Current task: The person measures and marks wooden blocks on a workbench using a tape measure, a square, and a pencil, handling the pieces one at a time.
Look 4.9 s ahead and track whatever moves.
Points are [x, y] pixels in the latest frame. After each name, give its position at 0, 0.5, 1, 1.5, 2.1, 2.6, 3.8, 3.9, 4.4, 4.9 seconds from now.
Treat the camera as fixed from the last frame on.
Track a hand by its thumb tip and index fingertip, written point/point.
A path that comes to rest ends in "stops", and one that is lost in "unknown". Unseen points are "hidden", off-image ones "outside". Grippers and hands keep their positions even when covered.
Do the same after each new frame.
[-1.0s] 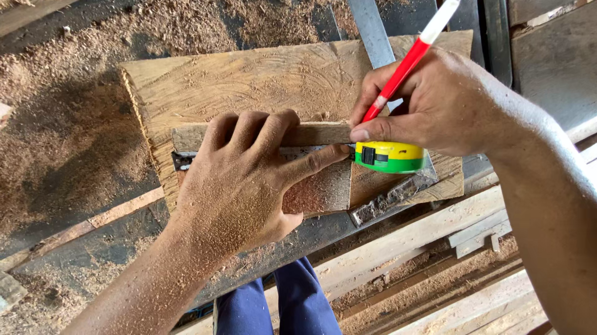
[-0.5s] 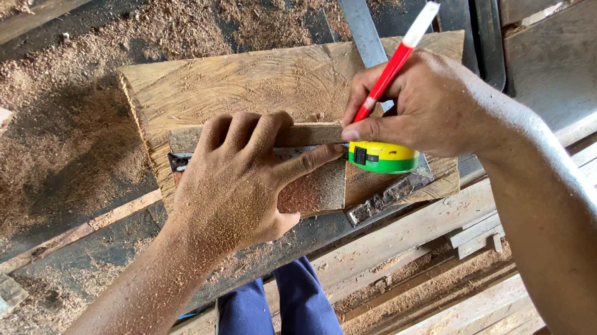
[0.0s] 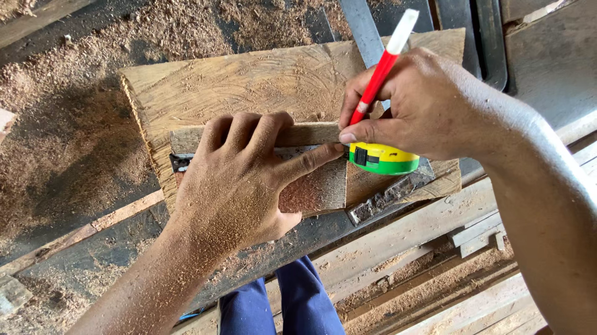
red pencil with white end: [382, 71] [458, 93] [511, 152] [460, 146] [388, 173] [384, 162] [372, 147] [372, 145] [377, 143] [373, 135]
green and yellow tape measure: [382, 158] [351, 194] [133, 264] [76, 248] stops
steel try square: [370, 48] [370, 48] [370, 48] [405, 127] [297, 108] [322, 86] [322, 81] [321, 82] [328, 85] [317, 82]
left hand: [292, 220]/[336, 150] [312, 227]/[316, 141] [164, 263]/[103, 249] [353, 284]/[331, 258] [292, 228]/[303, 178] [302, 237]/[314, 147] [305, 229]/[322, 154] [306, 231]/[321, 153] [313, 233]/[326, 152] [306, 220]/[314, 131]
right hand: [344, 139]/[353, 129] [403, 145]/[394, 155] [437, 176]/[454, 167] [405, 186]/[422, 188] [324, 208]/[346, 176] [328, 189]/[341, 169] [322, 183]/[345, 185] [319, 183]/[340, 174] [323, 186]/[353, 185] [317, 187]/[331, 145]

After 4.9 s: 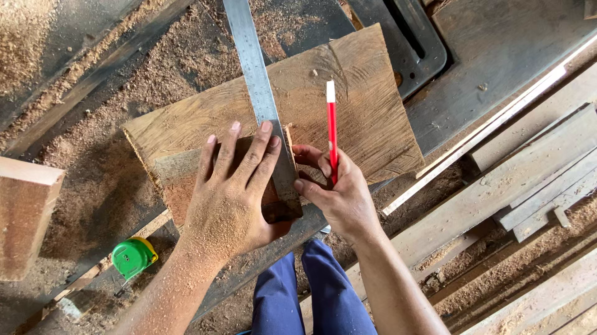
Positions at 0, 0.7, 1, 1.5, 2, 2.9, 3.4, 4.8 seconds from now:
red pencil with white end: [332, 132] [325, 133] [319, 139] [327, 110] [317, 107] [312, 105] [313, 101] [319, 104]
left hand: [293, 213]/[275, 140] [291, 212]/[275, 143] [289, 221]/[276, 145] [287, 223]/[281, 146] [280, 225]/[280, 149] [281, 222]/[279, 150] [281, 222]/[278, 158] [281, 221]/[280, 161]
right hand: [294, 184]/[302, 149] [292, 182]/[294, 151] [289, 185]/[292, 153] [295, 157]/[329, 158] [294, 158]/[318, 155] [291, 157]/[311, 147] [293, 160]/[315, 152] [291, 153]/[311, 150]

